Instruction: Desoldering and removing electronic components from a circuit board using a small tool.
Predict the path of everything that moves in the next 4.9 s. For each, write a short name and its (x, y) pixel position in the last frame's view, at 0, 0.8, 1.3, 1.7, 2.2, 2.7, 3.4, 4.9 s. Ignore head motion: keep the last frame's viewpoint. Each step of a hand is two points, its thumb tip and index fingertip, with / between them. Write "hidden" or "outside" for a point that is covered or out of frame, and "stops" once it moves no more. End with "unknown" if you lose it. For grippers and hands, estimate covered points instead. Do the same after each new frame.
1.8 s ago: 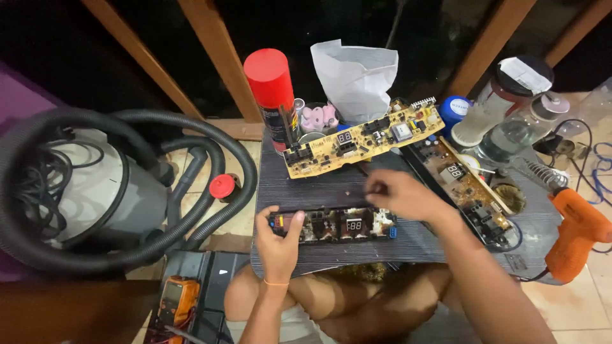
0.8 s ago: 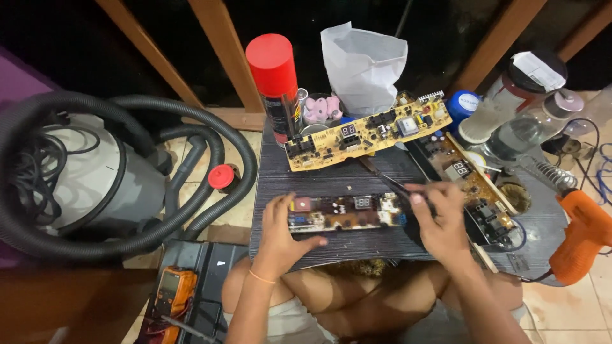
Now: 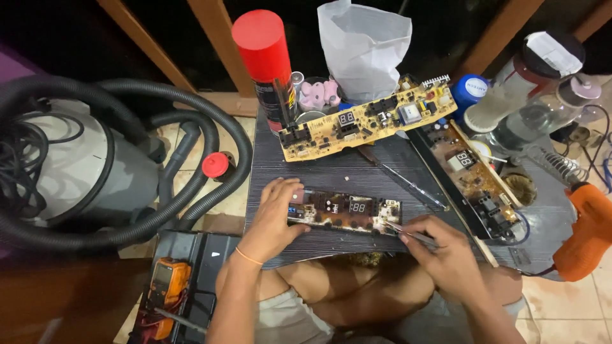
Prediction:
metal tweezers: (409, 233) (404, 239) (398, 237) (397, 234) (398, 237) (396, 231) (390, 219) (396, 175)
left hand: (309, 229)/(302, 187) (335, 231)/(310, 183) (337, 231)/(309, 185) (348, 233)/(337, 187) (350, 236)/(344, 199) (348, 228)/(349, 194) stops
right hand: (404, 239)/(402, 234) (400, 243)/(394, 226) (398, 244)/(389, 230) (396, 241)/(385, 221) (397, 242)/(390, 227) (397, 236)/(389, 226) (416, 221)/(396, 222) (410, 183)/(399, 169)

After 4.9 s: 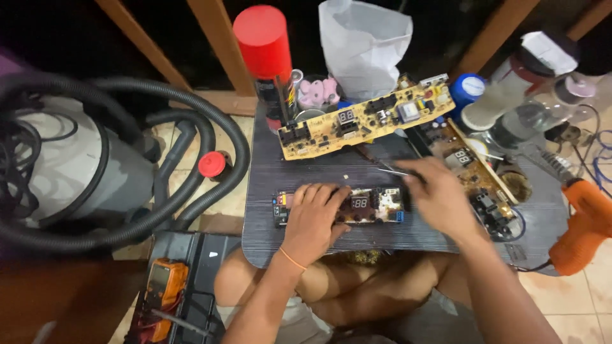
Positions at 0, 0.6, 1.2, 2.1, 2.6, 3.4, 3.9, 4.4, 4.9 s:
small dark circuit board with digit display: (338, 206) (338, 207) (337, 207) (336, 204) (312, 200) (308, 200) (311, 198) stops
metal tweezers: (395, 172) (364, 166) stops
thin screwdriver with dark handle: hidden (403, 168) (381, 240) (402, 212) (370, 200) (362, 197) (363, 201) (362, 202) (357, 208)
left hand: (347, 228)/(348, 190) (346, 227)/(347, 190) (355, 226)/(346, 189) (355, 224)/(346, 186) (323, 217)/(319, 179) (322, 218)/(315, 180) (330, 219)/(319, 180) (327, 218)/(321, 180) (324, 219)/(320, 184)
right hand: (409, 180)/(397, 166) (408, 177)/(411, 175) (394, 256)/(380, 232) (413, 222)/(392, 208) (374, 205)/(356, 199) (368, 203)/(353, 196) (370, 206)/(359, 199) (373, 204)/(358, 198) (365, 212)/(352, 201)

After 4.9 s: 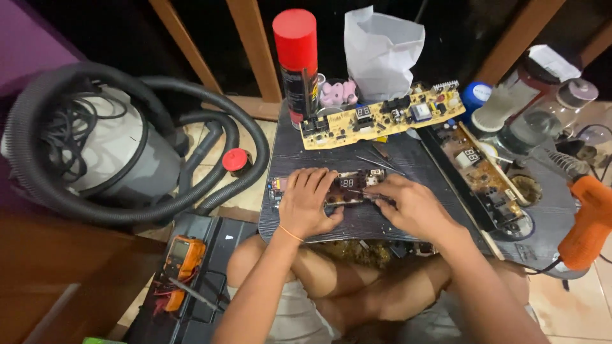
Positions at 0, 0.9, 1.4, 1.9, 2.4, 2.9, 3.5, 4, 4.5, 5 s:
thin screwdriver with dark handle: (370, 195) (387, 197) (390, 200) (388, 195) (374, 194) (374, 200) (377, 196) (378, 202) stops
right hand: (378, 201)/(366, 191) (390, 201)/(383, 199) (396, 204)/(385, 198) (391, 200)/(376, 194) (392, 201)/(376, 194) (393, 214)/(374, 198) (398, 208)/(382, 196) (401, 214)/(382, 198) (400, 219)/(382, 203) (395, 219)/(379, 203)

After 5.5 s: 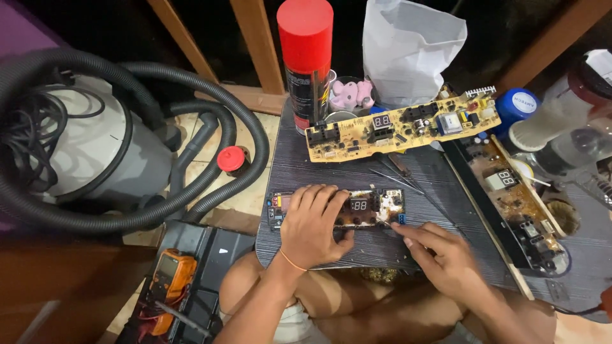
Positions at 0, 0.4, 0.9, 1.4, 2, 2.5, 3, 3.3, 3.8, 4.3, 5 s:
small dark circuit board with digit display: (337, 209) (337, 210) (336, 209) (337, 210) (336, 210) (337, 210) (342, 212) (342, 212) (342, 212) (344, 220) (347, 206)
thin screwdriver with dark handle: (390, 226) (389, 225) (389, 225) (389, 225) (389, 225) (387, 223) (384, 225) (392, 230) (391, 228) (396, 238) (395, 222)
left hand: (351, 231)/(346, 194) (351, 229)/(346, 194) (351, 230)/(346, 195) (351, 230)/(346, 194) (351, 230)/(346, 195) (352, 230)/(347, 196) (357, 232)/(351, 196) (356, 232)/(351, 196) (356, 231)/(352, 196) (357, 240)/(354, 207) (360, 226)/(357, 190)
right hand: (411, 243)/(394, 225) (412, 250)/(394, 227) (412, 243)/(394, 224) (411, 246)/(393, 226) (412, 244)/(397, 225) (408, 244)/(393, 224) (406, 245)/(389, 227) (416, 251)/(399, 231) (416, 250)/(396, 231) (419, 256)/(400, 239) (415, 242)/(399, 221)

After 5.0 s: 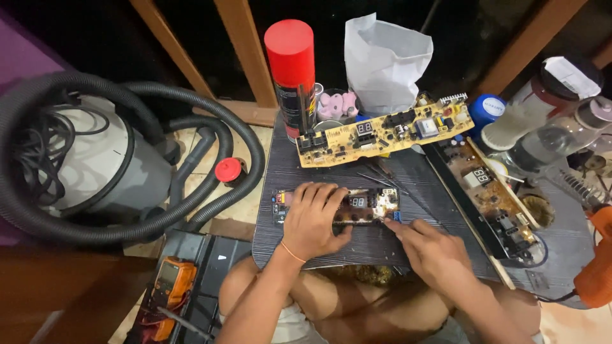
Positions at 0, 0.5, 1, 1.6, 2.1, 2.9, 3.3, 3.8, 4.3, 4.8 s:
small dark circuit board with digit display: (337, 206) (335, 209) (336, 222) (339, 218) (336, 208) (335, 205) stops
thin screwdriver with dark handle: (383, 221) (382, 223) (385, 237) (387, 232) (383, 223) (382, 217) (386, 218) (385, 220) (379, 216) (380, 214)
left hand: (350, 224)/(345, 191) (348, 226)/(345, 195) (352, 242)/(347, 210) (352, 237)/(349, 202) (350, 226)/(346, 193) (348, 222)/(345, 186) stops
right hand: (402, 239)/(386, 220) (403, 240)/(388, 223) (410, 253)/(391, 237) (409, 249)/(392, 234) (402, 239)/(387, 223) (405, 229)/(385, 223) (407, 228)/(388, 222) (406, 239)/(390, 221) (399, 232)/(385, 217) (401, 230)/(384, 215)

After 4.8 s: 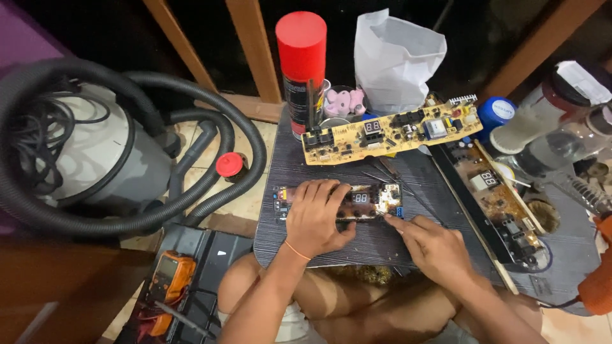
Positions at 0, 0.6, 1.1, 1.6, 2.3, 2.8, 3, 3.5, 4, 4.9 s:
thin screwdriver with dark handle: (383, 215) (387, 217) (388, 217) (401, 212) (387, 203) (387, 203) (387, 202) (384, 202) (390, 202) (382, 202)
right hand: (405, 232)/(388, 216) (408, 232)/(392, 217) (408, 232)/(392, 217) (414, 224)/(399, 209) (403, 196)/(401, 199) (404, 197)/(399, 199) (399, 198)/(394, 201) (399, 198)/(388, 201) (412, 208)/(401, 211) (402, 199)/(396, 210)

